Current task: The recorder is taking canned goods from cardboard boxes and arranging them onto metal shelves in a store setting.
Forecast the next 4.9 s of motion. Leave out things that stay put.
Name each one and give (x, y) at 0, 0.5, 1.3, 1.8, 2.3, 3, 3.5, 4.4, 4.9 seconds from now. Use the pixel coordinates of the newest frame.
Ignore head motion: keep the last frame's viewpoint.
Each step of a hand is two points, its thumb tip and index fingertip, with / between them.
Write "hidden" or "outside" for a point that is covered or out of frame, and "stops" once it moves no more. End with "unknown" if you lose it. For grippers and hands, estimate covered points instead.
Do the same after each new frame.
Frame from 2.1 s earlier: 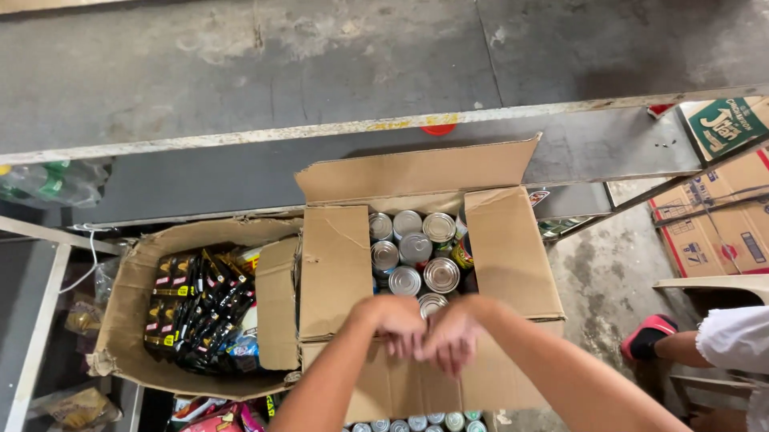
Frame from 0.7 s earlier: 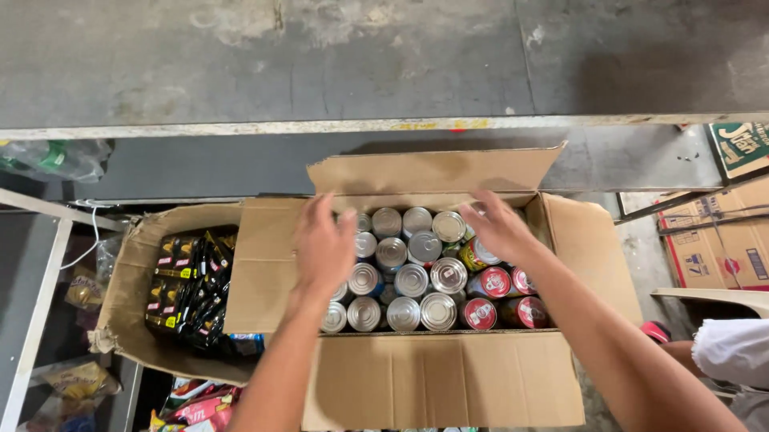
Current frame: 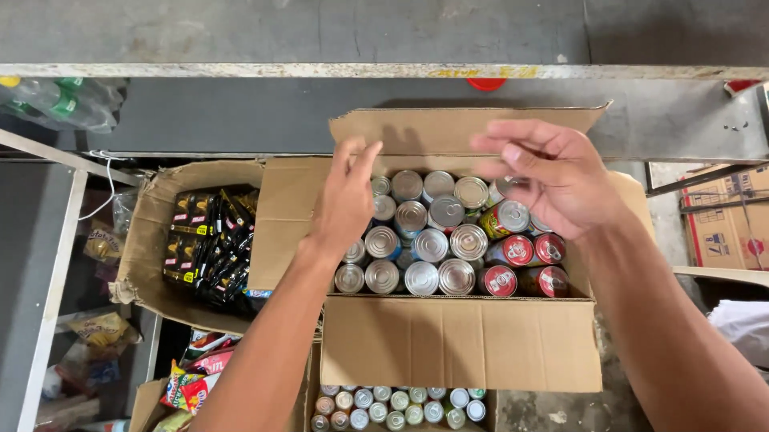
red and yellow can with a price sticker on its lid: (512, 184) (512, 184) (512, 184) (512, 184) (512, 184) (515, 185) (514, 185) (412, 171) (412, 174)
left hand: (367, 176)/(377, 147) (372, 210)/(348, 230) (420, 266)/(412, 252) (462, 243)/(456, 231) (529, 193)/(533, 183) (518, 194)/(518, 163) (509, 192)/(512, 170) (403, 180)/(409, 150) (503, 171)/(503, 170)
right hand: (529, 140)/(501, 131) (664, 127)/(603, 196) (549, 192)/(555, 186) (537, 191)/(537, 194) (540, 200)/(539, 197) (545, 199)/(542, 195) (529, 200)/(539, 166) (429, 183)/(439, 152) (550, 182)/(555, 185)

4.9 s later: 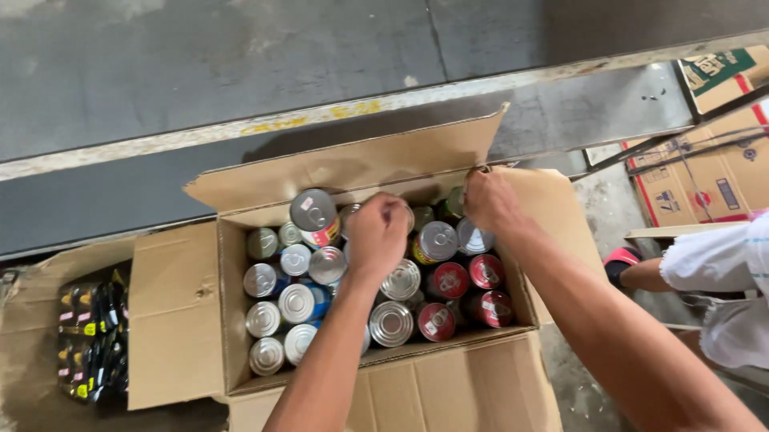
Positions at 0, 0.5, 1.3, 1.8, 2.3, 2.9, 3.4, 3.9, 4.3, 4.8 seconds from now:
yellow and green Argentina Giniling can: (454, 203) (463, 201) (483, 196) (371, 269) hidden hidden hidden hidden hidden hidden
left hand: (398, 206)/(400, 204) (450, 202)/(438, 196) (447, 187)/(453, 178) (272, 275)/(367, 189) unknown
right hand: (468, 196)/(474, 198) (490, 208)/(481, 184) (505, 192)/(478, 174) (461, 214)/(364, 203) unknown

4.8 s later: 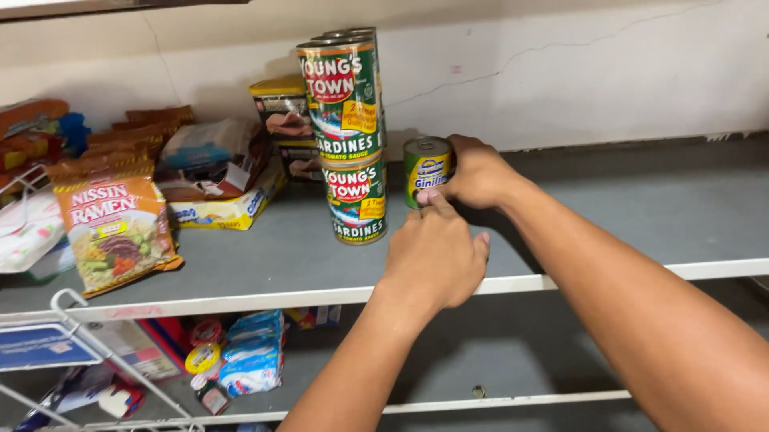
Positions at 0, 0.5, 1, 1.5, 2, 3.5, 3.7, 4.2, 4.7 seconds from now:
yellow and green Argentina Giniling can: (428, 170) (414, 147) (410, 142) (408, 142) (401, 148) (401, 145) (402, 147) (406, 157) (406, 157)
left hand: (483, 234)/(428, 195) (489, 233)/(444, 219) (488, 233)/(439, 218) (445, 256)/(439, 239) (460, 154)/(433, 107) (467, 171)/(449, 144) (472, 161)/(453, 132) (593, 341)/(565, 253) outside
right hand: (423, 201)/(440, 152) (410, 173)/(430, 137) (406, 167)/(428, 125) (403, 168)/(407, 133) (422, 147)/(414, 127) (412, 164)/(404, 140) (416, 154)/(411, 129) (534, 184)/(514, 183) outside

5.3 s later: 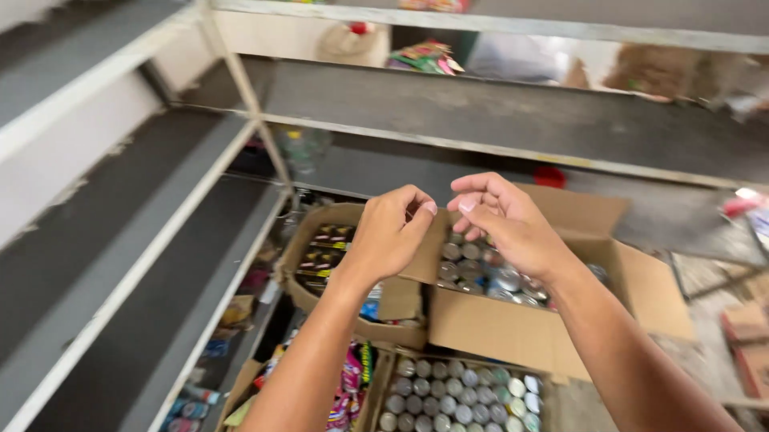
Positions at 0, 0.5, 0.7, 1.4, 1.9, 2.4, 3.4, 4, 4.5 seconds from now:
yellow and red pull-tab can: hidden (567, 265) (567, 265) (567, 265) (566, 257) (565, 249) (535, 225) (528, 222) (524, 218)
white-labelled pull-tab can: hidden (595, 271) (595, 271) (595, 271) (588, 269) (585, 237) (560, 224) stops
left hand: (431, 206)/(427, 206) (626, 218)/(617, 220) (618, 222)/(608, 224) (568, 232)/(561, 228) (572, 268)/(585, 242) (574, 253)/(572, 224) (560, 224)/(542, 201) (556, 223)/(537, 201) (550, 220)/(535, 201)
right hand: (466, 204)/(455, 191) (673, 222)/(660, 211) (681, 219)/(669, 214) (632, 239)/(629, 232) (604, 268)/(590, 252) (594, 242)/(590, 228) (587, 231)/(579, 222) (586, 253)/(577, 245) (559, 262)/(557, 262)

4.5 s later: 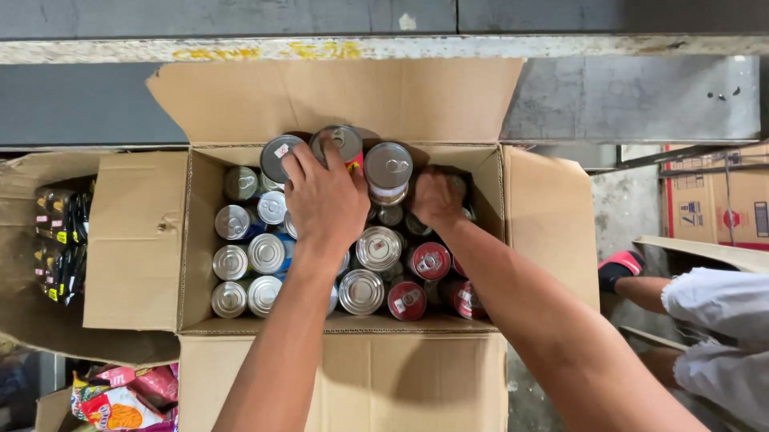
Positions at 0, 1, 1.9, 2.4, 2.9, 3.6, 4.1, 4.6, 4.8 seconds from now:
yellow and red pull-tab can: (339, 149) (340, 165) (340, 165) (340, 165) (340, 165) (340, 165) (340, 165) hidden hidden
white-labelled pull-tab can: (388, 172) (393, 168) hidden hidden hidden (262, 358) (262, 358) hidden hidden
yellow and green Argentina Giniling can: (454, 187) (452, 200) (465, 207) (349, 390) hidden hidden hidden hidden hidden
left hand: (361, 176)/(322, 136) (399, 197)/(407, 153) (402, 236)/(415, 155) outside/(374, 304) unknown
right hand: (422, 202)/(424, 196) (423, 212)/(424, 212) (456, 229)/(497, 166) (419, 410)/(378, 228) unknown

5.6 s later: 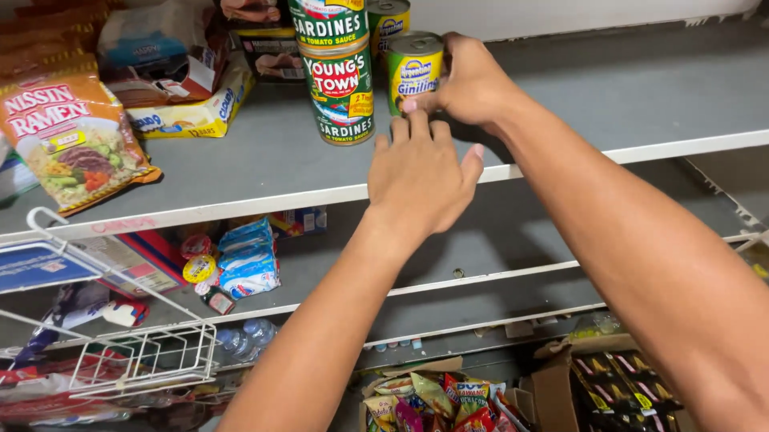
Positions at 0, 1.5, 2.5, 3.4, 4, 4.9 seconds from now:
yellow and green Argentina Giniling can: (415, 74) (385, 47) outside outside outside outside
left hand: (474, 150)/(432, 125) (466, 137)/(418, 92) (454, 104)/(415, 32) (446, 86)/(403, 32) (447, 86)/(408, 37) (551, 125)/(526, 129)
right hand: (409, 107)/(420, 64) (372, 86)/(392, 61) outside outside (370, 6)/outside (587, 129)/(595, 119)

